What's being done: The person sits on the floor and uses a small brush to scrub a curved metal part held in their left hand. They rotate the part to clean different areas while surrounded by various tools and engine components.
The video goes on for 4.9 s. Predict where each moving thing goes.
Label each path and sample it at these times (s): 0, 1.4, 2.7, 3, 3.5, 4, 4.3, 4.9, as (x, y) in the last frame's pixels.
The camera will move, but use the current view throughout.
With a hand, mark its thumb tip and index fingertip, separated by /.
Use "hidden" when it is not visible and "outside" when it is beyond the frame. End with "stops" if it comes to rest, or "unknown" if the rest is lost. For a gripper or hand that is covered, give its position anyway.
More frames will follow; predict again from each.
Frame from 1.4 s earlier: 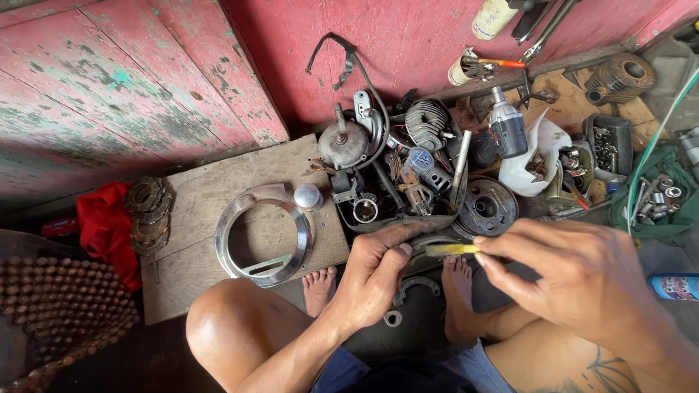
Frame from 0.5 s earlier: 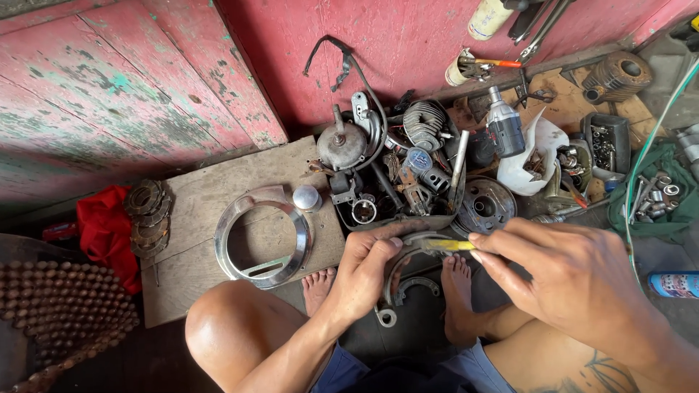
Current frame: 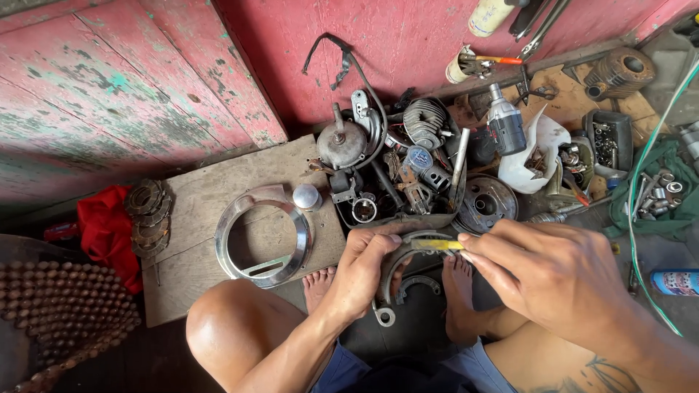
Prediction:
yellow-handled wire brush: (457, 246) (451, 237) (454, 238) (468, 220) (461, 224) (455, 228) (458, 230) (460, 234)
curved metal brake shoe: (398, 252) (396, 243) (387, 229) (385, 225) (389, 226) (387, 225) (391, 223) (403, 221)
left hand: (395, 238)/(430, 229) (390, 235)/(424, 224) (371, 227)/(400, 207) (366, 225)/(398, 206) (373, 228)/(401, 204) (371, 229)/(398, 203) (375, 234)/(395, 202) (388, 235)/(403, 201)
right hand: (468, 251)/(470, 246) (462, 242)/(461, 237) (461, 252)/(451, 234) (484, 231)/(476, 219) (472, 233)/(471, 224) (459, 234)/(472, 240) (472, 243)/(475, 235) (468, 250)/(479, 244)

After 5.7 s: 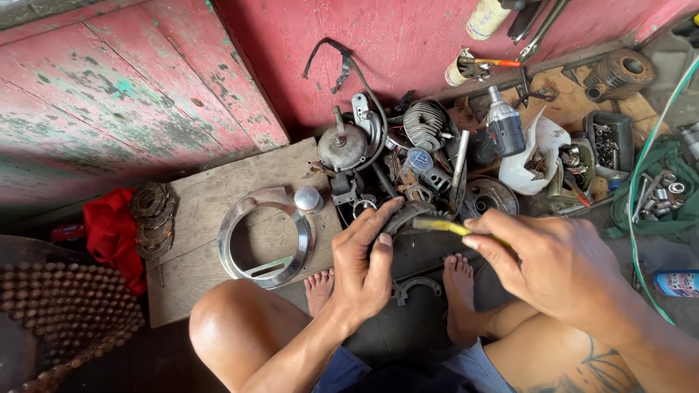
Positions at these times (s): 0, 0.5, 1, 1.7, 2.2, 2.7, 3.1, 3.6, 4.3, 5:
left hand: (384, 233)/(399, 200) (381, 233)/(398, 200) (367, 224)/(384, 192) (379, 234)/(405, 204) (384, 232)/(408, 205) (387, 232)/(409, 205) (380, 231)/(402, 202) stops

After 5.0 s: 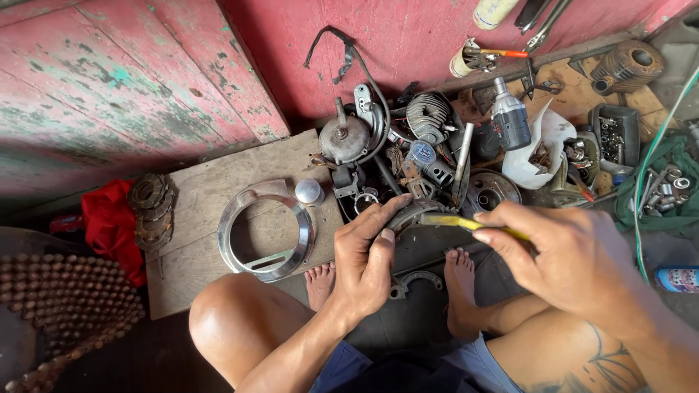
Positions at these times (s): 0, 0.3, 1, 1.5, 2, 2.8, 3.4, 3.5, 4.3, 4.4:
yellow-handled wire brush: (470, 224) (472, 224) (475, 221) (464, 225) (466, 216) (437, 246) (443, 229) (433, 254) (427, 238) (430, 232)
curved metal brake shoe: (403, 217) (404, 218) (401, 215) (400, 217) (383, 219) (400, 218) (391, 217) (392, 220) (398, 225) (399, 231)
left hand: (384, 227)/(407, 194) (388, 227)/(409, 196) (382, 224)/(407, 196) (383, 228)/(407, 197) (368, 214)/(395, 197) (386, 203)/(412, 181) (373, 197)/(421, 200) (373, 199)/(417, 197) (384, 207)/(406, 226) (382, 208)/(402, 228)
right hand: (485, 232)/(486, 222) (484, 235)/(486, 225) (488, 229)/(490, 221) (476, 235)/(481, 227) (475, 223)/(482, 219) (445, 258)/(448, 252) (448, 241)/(450, 233) (442, 263)/(440, 258) (438, 245)/(447, 237) (437, 245)/(443, 236)

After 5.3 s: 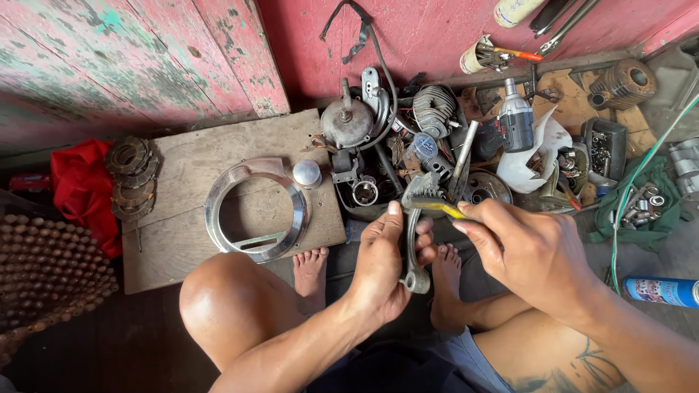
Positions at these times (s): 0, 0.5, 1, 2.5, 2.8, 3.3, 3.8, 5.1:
yellow-handled wire brush: (457, 214) (462, 214) (469, 220) (455, 224) (451, 224) (468, 207) (479, 224) (489, 210)
curved metal brake shoe: (412, 224) (403, 215) (410, 222) (408, 226) (406, 228) (403, 220) (416, 238) (418, 238)
left hand: (395, 203)/(415, 217) (385, 193)/(404, 208) (401, 198)/(408, 222) (398, 199)/(422, 206) (397, 200)/(416, 210) (392, 198)/(417, 200) (412, 211)/(420, 233) (415, 212)/(440, 218)
right hand: (462, 223)/(474, 222) (468, 224)/(476, 216) (479, 226)/(484, 222) (457, 235)/(468, 233) (456, 234)/(461, 229) (476, 214)/(483, 212) (483, 234)/(481, 234) (495, 217)/(495, 221)

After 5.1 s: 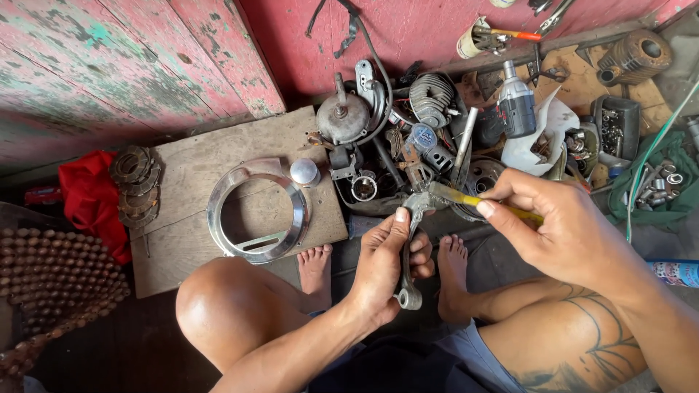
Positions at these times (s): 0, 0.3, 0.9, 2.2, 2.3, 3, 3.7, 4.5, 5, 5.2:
yellow-handled wire brush: (478, 203) (473, 215) (486, 205) (482, 209) (475, 218) (477, 219) (473, 231) (489, 216) (479, 232) (479, 234)
left hand: (404, 208)/(430, 214) (407, 211)/(420, 229) (408, 211)/(408, 242) (405, 209)/(413, 236) (403, 208)/(407, 238) (406, 208)/(414, 238) (407, 212)/(411, 241) (412, 216)/(421, 239) (412, 217)/(425, 237) (413, 217)/(432, 229)
right hand: (485, 211)/(486, 215) (479, 227)/(480, 230) (491, 215)/(501, 218) (485, 236)/(485, 236) (482, 235)/(483, 234) (483, 235)/(485, 238) (475, 244)/(479, 243) (494, 232)/(497, 231) (485, 251)/(486, 247) (483, 254)/(487, 251)

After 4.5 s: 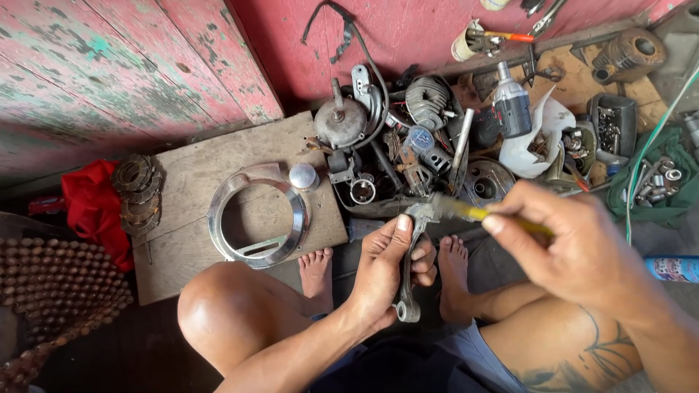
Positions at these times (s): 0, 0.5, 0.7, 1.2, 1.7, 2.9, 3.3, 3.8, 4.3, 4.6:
yellow-handled wire brush: (483, 215) (474, 232) (473, 234) (475, 234) (486, 224) (503, 209) (492, 254) (551, 196) (509, 241) (550, 212)
curved metal brake shoe: (410, 247) (409, 248) (410, 248) (410, 249) (410, 250) (413, 235) (415, 232) (423, 233) (433, 237) (430, 235)
left hand: (408, 217)/(417, 240) (408, 218)/(421, 238) (409, 218)/(428, 230) (409, 218)/(421, 241) (410, 221)/(413, 251) (407, 230)/(422, 211) (416, 241)/(414, 208) (392, 237)/(412, 205) (410, 243)/(425, 210) (398, 236)/(420, 207)
right hand: (489, 231)/(492, 230) (480, 250)/(481, 247) (478, 253)/(482, 250) (479, 251)/(482, 250) (494, 238)/(497, 234) (515, 224)/(523, 216) (501, 258)/(508, 250) (552, 202)/(564, 200) (503, 243)/(520, 243) (546, 215)/(562, 204)

